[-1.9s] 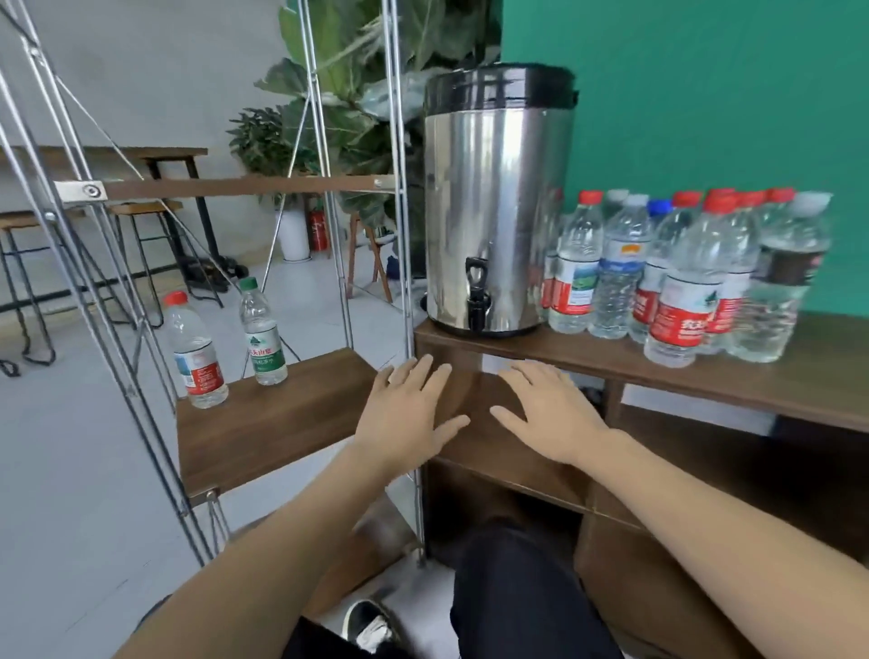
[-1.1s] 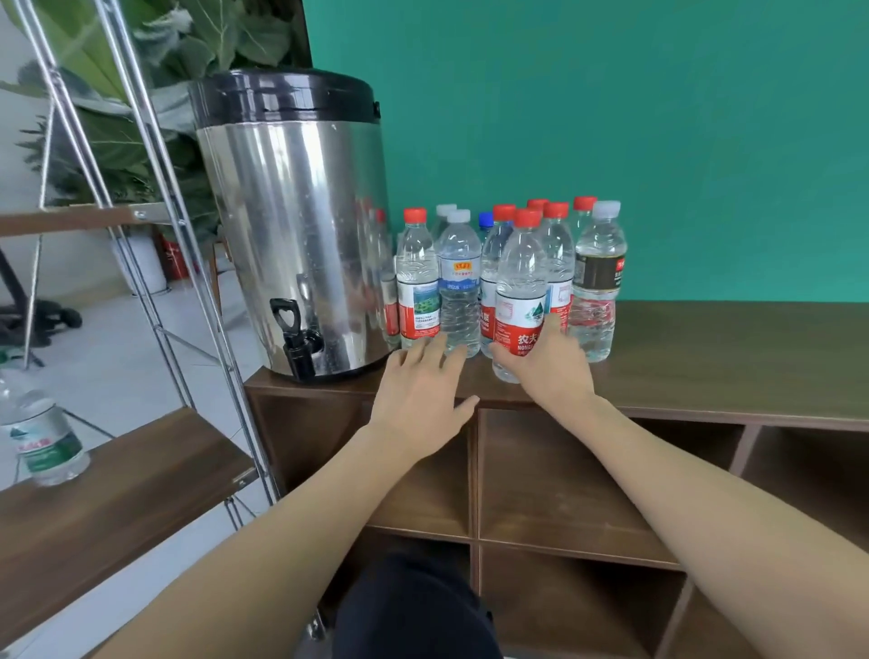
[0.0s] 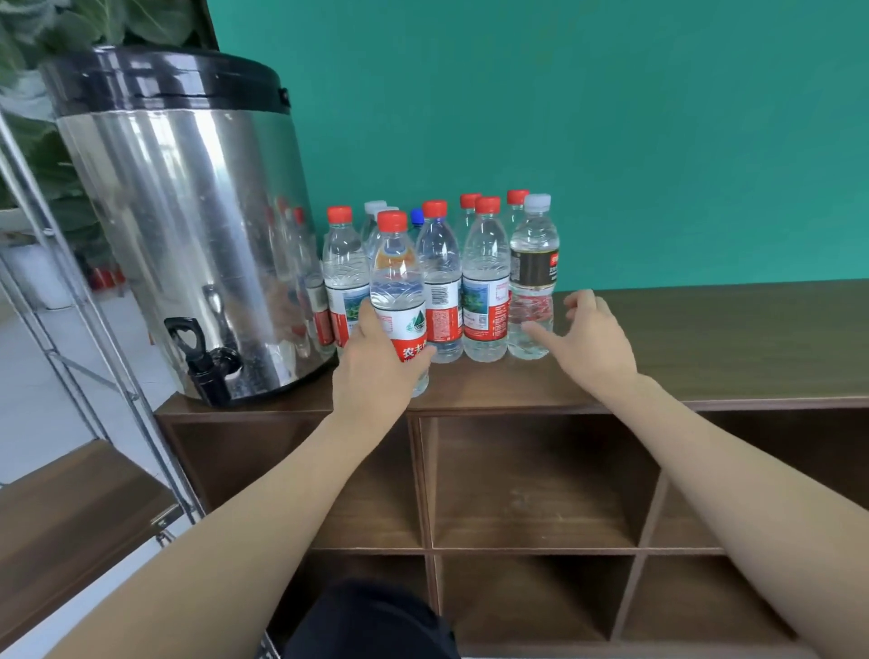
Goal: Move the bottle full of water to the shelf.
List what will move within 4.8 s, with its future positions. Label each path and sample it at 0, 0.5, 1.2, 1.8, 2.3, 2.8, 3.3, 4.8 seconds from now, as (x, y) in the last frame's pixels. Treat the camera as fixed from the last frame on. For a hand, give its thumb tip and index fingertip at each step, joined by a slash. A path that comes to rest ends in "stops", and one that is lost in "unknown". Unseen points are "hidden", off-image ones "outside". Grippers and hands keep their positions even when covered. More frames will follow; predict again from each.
red-capped water bottle: (399, 304) (397, 309) (151, 453) outside outside outside outside outside
dark-labelled water bottle: (532, 279) (533, 285) (326, 401) (44, 497) (0, 494) (9, 481) (16, 429) (11, 420)
left hand: (431, 347)/(373, 305) (433, 331)/(390, 308) (214, 469)/(160, 450) outside outside outside outside (17, 656)/outside
right hand: (525, 324)/(567, 304) (509, 326)/(525, 299) (291, 453)/(305, 418) outside/(34, 495) outside outside/(33, 494) (12, 491)/(40, 441) (78, 610)/(103, 556)

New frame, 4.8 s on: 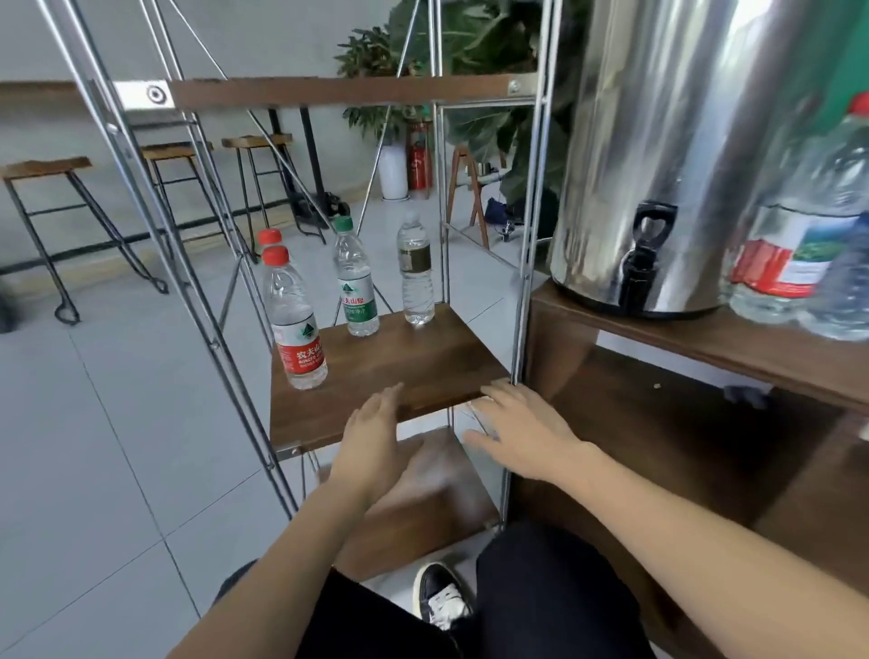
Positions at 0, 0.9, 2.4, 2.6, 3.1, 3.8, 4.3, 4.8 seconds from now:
red-capped water bottle: outside outside outside outside outside (664, 345) (398, 351) (383, 330)
red-capped water bottle: outside outside outside outside outside outside (501, 350) (456, 314)
left hand: (425, 433)/(397, 382) outside outside outside outside (703, 395)/(658, 352) (433, 383)/(393, 351) (415, 356)/(379, 326)
right hand: (464, 425)/(473, 393) outside outside outside outside (772, 402)/(803, 353) (468, 395)/(487, 356) (432, 349)/(448, 319)

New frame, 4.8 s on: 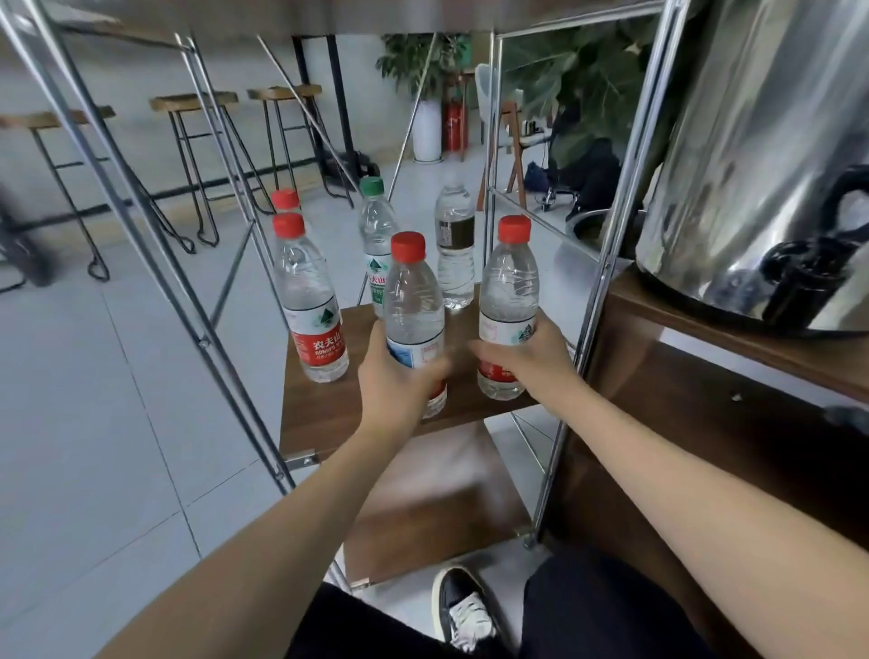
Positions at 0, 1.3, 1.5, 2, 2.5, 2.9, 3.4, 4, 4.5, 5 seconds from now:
red-capped water bottle: (414, 326) (402, 279) (403, 279) (405, 289) stops
red-capped water bottle: (506, 310) (483, 263) stops
left hand: (451, 357)/(409, 318) (430, 324)/(375, 287) (430, 325)/(376, 287) (437, 394)/(411, 342) (711, 490)/(711, 378) outside outside outside outside outside
right hand: (471, 348)/(492, 312) (467, 314)/(490, 280) (468, 315)/(491, 284) (492, 376)/(499, 337) (772, 471)/(782, 395) outside outside outside outside outside

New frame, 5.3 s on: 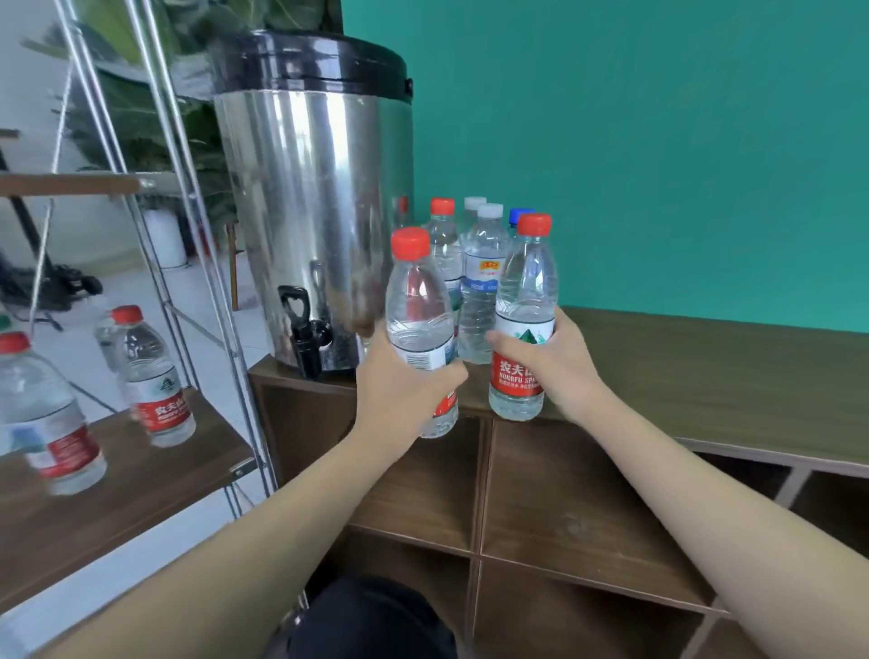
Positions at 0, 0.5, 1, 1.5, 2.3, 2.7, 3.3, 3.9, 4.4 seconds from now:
red-capped water bottle: (421, 334) (134, 466) outside outside outside stops
red-capped water bottle: (523, 319) (264, 433) (70, 467) (46, 455) stops
white-capped water bottle with blue label: (482, 279) (482, 279) (482, 279) (482, 279) (482, 279) (482, 279) (482, 279) (462, 298) (449, 301)
left hand: (463, 364)/(426, 321) (177, 502)/(121, 455) outside outside (52, 608)/outside (286, 487)/(265, 407) (441, 395)/(435, 332) (420, 387)/(407, 330) (435, 367)/(409, 310)
right hand: (488, 341)/(507, 310) (220, 476)/(246, 420) (8, 521)/(40, 457) outside/(17, 450) (126, 535)/(154, 466) (334, 465)/(348, 403) (473, 340)/(498, 314) (437, 352)/(466, 326) (485, 357)/(502, 331)

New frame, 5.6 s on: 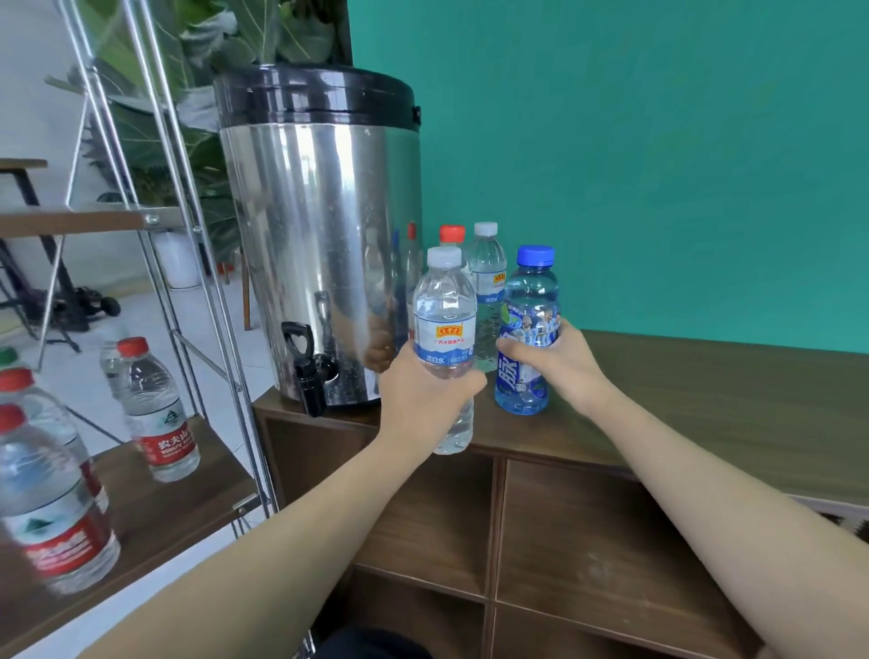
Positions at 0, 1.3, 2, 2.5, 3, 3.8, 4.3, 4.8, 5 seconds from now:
white-capped water bottle with blue label: (444, 349) outside outside outside outside stops
blue drink bottle: (527, 330) outside outside outside outside stops
red-capped water bottle: (451, 242) (451, 242) (451, 242) (451, 242) (451, 242) (451, 242) (440, 265) (443, 279) (454, 271)
left hand: (478, 377)/(455, 351) outside outside outside outside (396, 383)/(379, 343) (409, 421)/(401, 380) (416, 411)/(412, 361) (453, 390)/(422, 329)
right hand: (497, 348)/(515, 325) outside outside outside outside/(15, 222) (460, 353)/(473, 327) (424, 354)/(461, 332) (447, 388)/(468, 347) (490, 377)/(504, 355)

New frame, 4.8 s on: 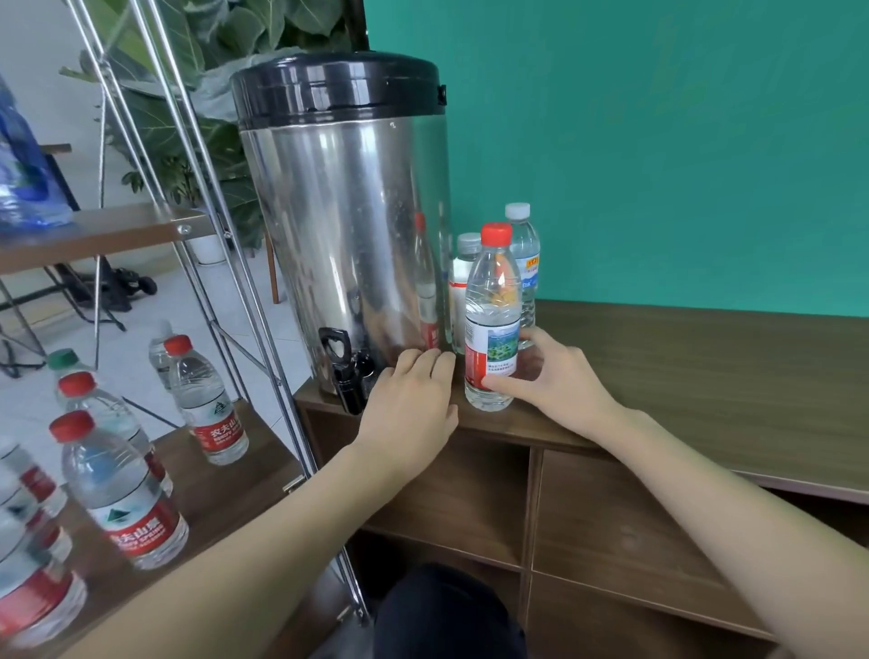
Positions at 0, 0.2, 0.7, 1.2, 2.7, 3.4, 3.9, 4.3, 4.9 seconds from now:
red-capped water bottle: (492, 319) (492, 319) (487, 320) (465, 341) outside outside outside outside outside
white-capped water bottle with blue label: (523, 272) (523, 272) (519, 276) (526, 302) outside outside outside stops
left hand: (453, 405)/(448, 355) (490, 385)/(456, 323) (519, 337)/(483, 307) (498, 359)/(465, 327) outside outside outside outside (265, 362)/(222, 299)
right hand: (484, 383)/(503, 338) (526, 370)/(540, 344) (509, 306)/(530, 277) (498, 326)/(503, 306) outside outside outside outside/(42, 218) (327, 313)/(344, 285)

